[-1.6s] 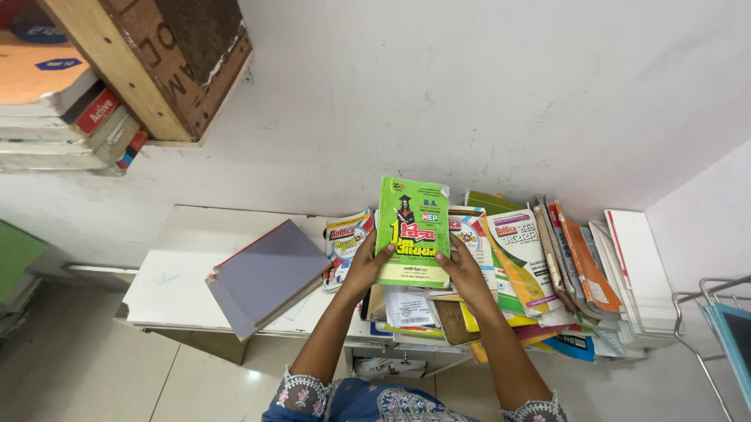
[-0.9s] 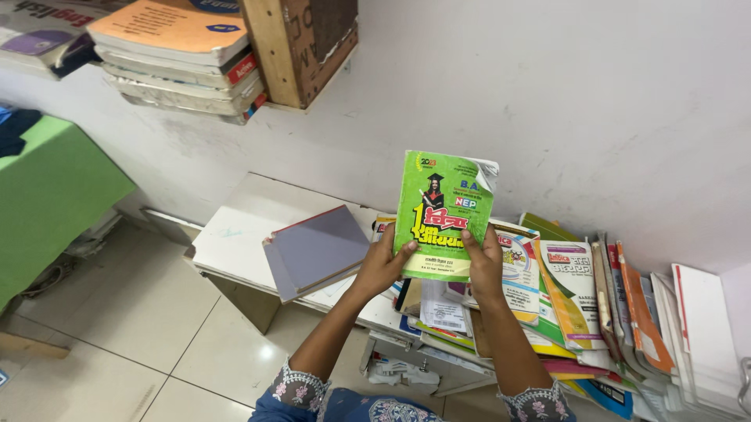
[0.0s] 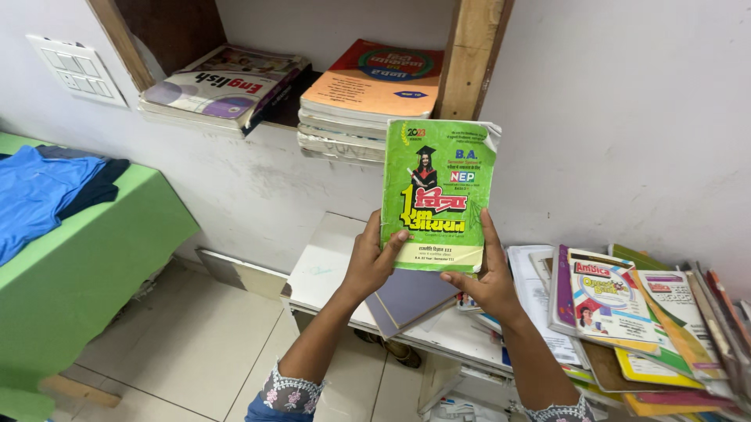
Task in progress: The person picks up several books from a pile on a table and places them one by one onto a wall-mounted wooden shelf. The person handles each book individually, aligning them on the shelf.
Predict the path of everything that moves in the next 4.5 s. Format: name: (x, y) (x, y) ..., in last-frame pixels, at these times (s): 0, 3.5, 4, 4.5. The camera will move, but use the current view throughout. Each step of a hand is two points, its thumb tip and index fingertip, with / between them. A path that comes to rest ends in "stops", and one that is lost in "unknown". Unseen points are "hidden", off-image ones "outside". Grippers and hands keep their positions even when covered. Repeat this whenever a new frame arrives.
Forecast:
green B.A. guide book: (438, 196) outside outside outside
left hand: (406, 229)/(401, 211) outside outside outside

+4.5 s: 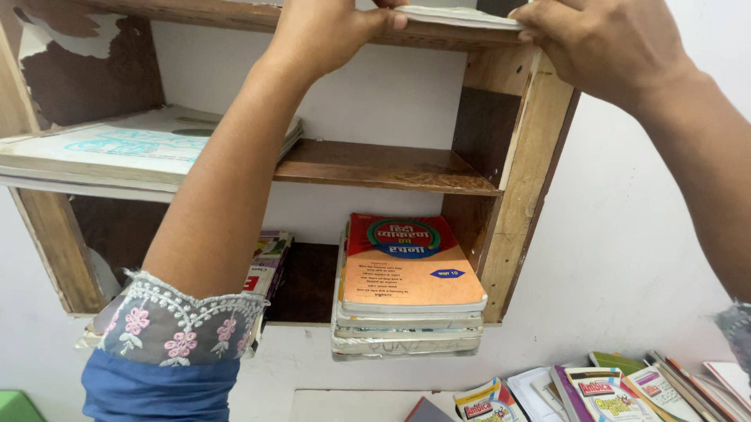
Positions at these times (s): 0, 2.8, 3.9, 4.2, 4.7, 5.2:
Ambica Question Bank book: (610, 401) (610, 401) (610, 401) (609, 396) (593, 397) (577, 405)
right hand: (528, 25)/(533, 23) outside outside/(661, 414) outside/(649, 415) outside outside/(623, 421)

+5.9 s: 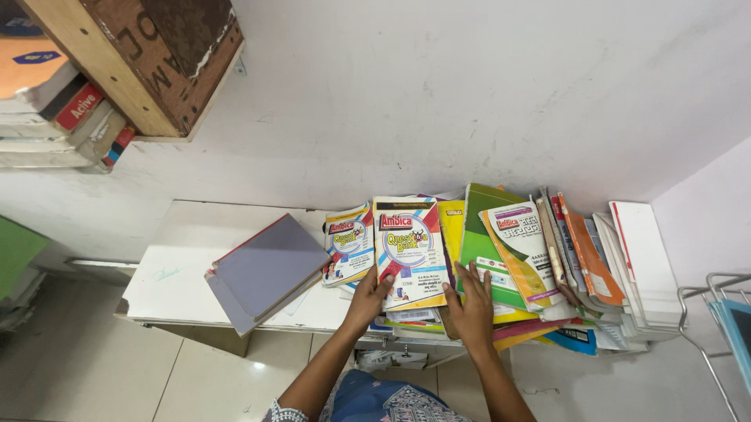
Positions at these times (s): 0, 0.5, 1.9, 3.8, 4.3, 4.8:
Ambica Question Bank book: (411, 252) (399, 251) (235, 284) hidden hidden hidden
left hand: (391, 277)/(391, 268) (378, 280)/(381, 268) (217, 378)/(164, 300) unknown
right hand: (445, 285)/(454, 266) (427, 270)/(432, 249) (273, 306)/(280, 283) unknown

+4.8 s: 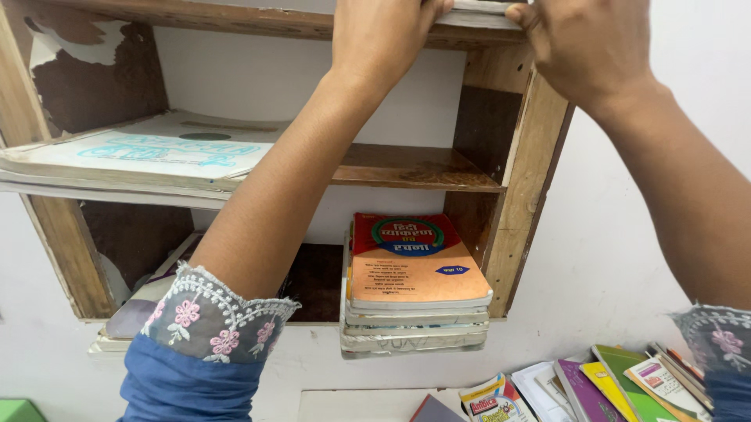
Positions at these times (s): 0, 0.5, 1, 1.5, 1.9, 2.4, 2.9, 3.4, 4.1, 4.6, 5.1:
Ambica Question Bank book: (479, 7) (442, 20) (432, 7) (430, 5) (445, 9) outside hidden hidden hidden hidden hidden
right hand: (511, 14)/(534, 20) (476, 29)/(475, 10) (477, 8)/(477, 2) (465, 14)/(472, 11) (462, 29)/(475, 1) (491, 48)/outside (721, 128)/(727, 114) outside outside outside outside

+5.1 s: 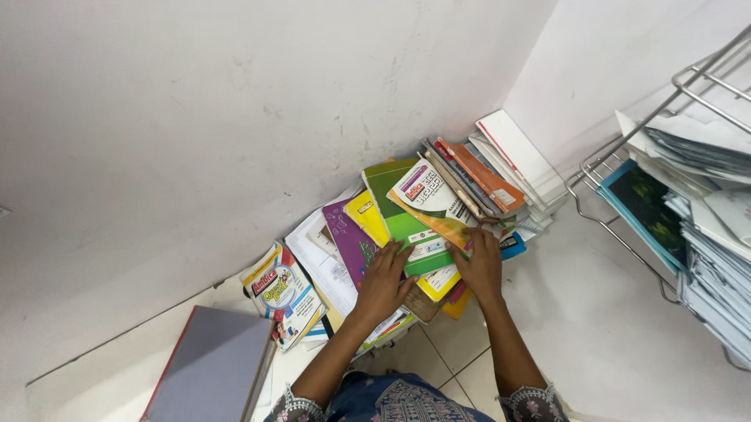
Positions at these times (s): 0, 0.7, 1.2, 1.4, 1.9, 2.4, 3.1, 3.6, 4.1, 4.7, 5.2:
white and orange Ambica Saral Adhyayan book: (432, 204) (419, 218) (406, 233) (405, 238) (397, 241) (393, 243) (359, 259) (318, 293) (211, 396) outside outside
left hand: (418, 280)/(411, 247) (411, 288)/(404, 249) (399, 292)/(373, 251) (387, 279)/(364, 252) (369, 262)/(372, 262) (374, 268)/(378, 273) (343, 306)/(345, 301) (297, 360)/(301, 352) outside outside outside
right hand: (448, 247)/(465, 232) (407, 270)/(412, 250) (411, 282)/(407, 272) (441, 267)/(441, 256) (432, 269)/(432, 256) (429, 275)/(438, 247) (386, 282)/(381, 264) (346, 319)/(341, 299) outside/(245, 394) outside outside

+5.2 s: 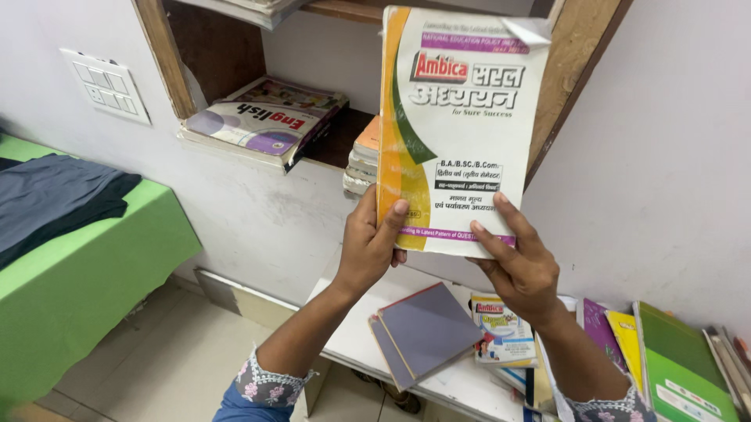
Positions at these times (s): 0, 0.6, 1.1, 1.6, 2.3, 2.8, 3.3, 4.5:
white and orange Ambica Saral Adhyayan book: (460, 131) outside outside outside outside outside outside outside
left hand: (401, 199)/(406, 201) outside outside outside outside unknown
right hand: (469, 252)/(474, 225) outside outside outside outside outside outside outside

